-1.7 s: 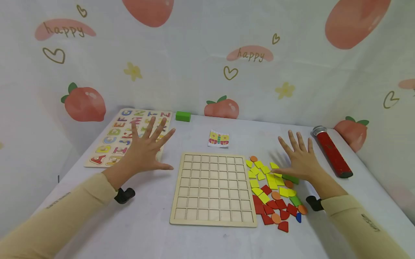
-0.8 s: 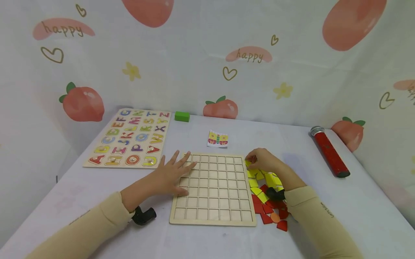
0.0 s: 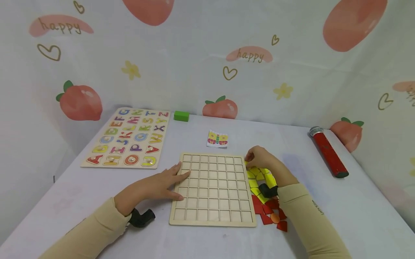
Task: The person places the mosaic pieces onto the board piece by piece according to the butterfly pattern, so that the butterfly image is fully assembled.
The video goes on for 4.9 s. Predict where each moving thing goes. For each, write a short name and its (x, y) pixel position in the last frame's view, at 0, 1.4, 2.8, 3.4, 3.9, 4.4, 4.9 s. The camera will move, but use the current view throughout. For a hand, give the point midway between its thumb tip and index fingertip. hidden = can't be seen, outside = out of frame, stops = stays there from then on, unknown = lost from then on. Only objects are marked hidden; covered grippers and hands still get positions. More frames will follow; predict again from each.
yellow cut-corner mosaic tile: (246, 163) (202, 159) (186, 166) stops
right hand: (244, 164) (201, 158) (184, 165) (195, 158) (244, 152) (257, 160) (257, 164)

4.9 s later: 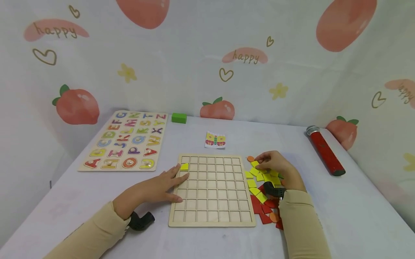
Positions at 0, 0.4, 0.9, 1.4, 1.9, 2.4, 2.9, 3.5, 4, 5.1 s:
yellow square mosaic tile: (255, 164) (255, 164) (254, 161) (236, 157) (209, 158) (194, 165) stops
right hand: (255, 164) (255, 166) (254, 162) (235, 155) (207, 156) (192, 163) (192, 165) (195, 165) (229, 166) (248, 175)

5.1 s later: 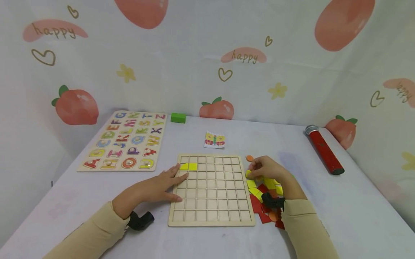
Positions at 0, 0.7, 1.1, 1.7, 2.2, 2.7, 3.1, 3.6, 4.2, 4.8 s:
yellow cut-corner mosaic tile: (249, 173) (219, 166) (203, 166) stops
orange round mosaic tile: (250, 158) (250, 158) (250, 158) (250, 158) (250, 158) (250, 158) (250, 158) (248, 159) (221, 160) (211, 167)
right hand: (247, 175) (217, 165) (201, 165) (199, 167) (224, 155) (245, 153) (247, 157) (246, 159) (222, 159) (209, 167)

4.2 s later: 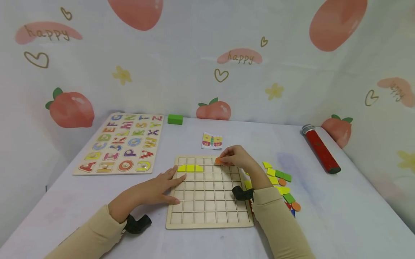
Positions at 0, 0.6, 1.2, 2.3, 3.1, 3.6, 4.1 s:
orange round mosaic tile: (219, 161) (208, 168) stops
yellow cut-corner mosaic tile: hidden hidden hidden (256, 177) (257, 178) (257, 177) (235, 167)
right hand: (219, 160) (206, 168) (211, 167) (255, 178) (255, 181) (254, 178) (234, 167)

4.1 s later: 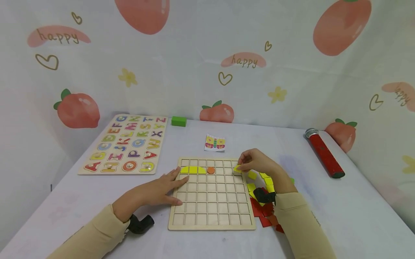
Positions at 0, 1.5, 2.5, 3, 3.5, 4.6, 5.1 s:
yellow cut-corner mosaic tile: (237, 169) (220, 171) stops
yellow square mosaic tile: (252, 175) (252, 175) (251, 175) (237, 168) (228, 170) stops
right hand: (237, 169) (232, 164) (251, 174) (236, 167) (227, 170) (244, 163) (266, 165)

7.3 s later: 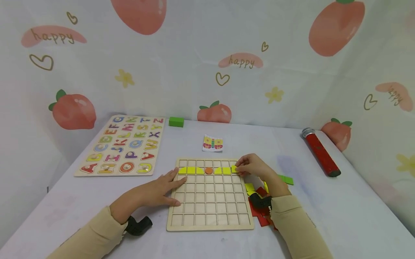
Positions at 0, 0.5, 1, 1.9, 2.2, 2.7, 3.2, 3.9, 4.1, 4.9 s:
yellow square mosaic tile: (263, 175) (263, 175) (263, 175) (264, 174) (260, 170) (225, 169) (190, 174) (181, 178) stops
right hand: (234, 169) (234, 172) (251, 168) (261, 176) (258, 169) (223, 167) (188, 173) (179, 178) (179, 178) (207, 171)

